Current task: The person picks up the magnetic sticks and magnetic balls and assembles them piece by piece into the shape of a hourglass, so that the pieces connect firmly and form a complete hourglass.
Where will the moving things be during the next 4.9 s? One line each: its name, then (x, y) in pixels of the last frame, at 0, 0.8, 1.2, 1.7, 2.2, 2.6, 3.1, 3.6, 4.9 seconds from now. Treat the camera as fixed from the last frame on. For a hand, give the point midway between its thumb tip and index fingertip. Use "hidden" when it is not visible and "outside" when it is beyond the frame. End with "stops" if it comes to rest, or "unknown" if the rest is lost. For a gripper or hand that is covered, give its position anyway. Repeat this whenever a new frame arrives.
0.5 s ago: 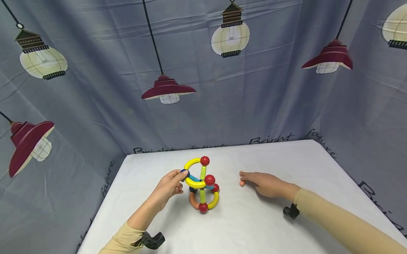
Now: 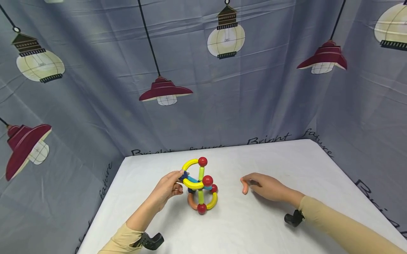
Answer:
curved peach magnetic stick: (245, 186) (244, 186) (243, 188) (241, 186) (234, 175) (228, 174) (223, 173) (221, 173) hidden
right hand: (251, 183) (246, 187) (244, 191) (241, 187) (235, 175) (230, 173) (225, 173) (222, 172) unknown

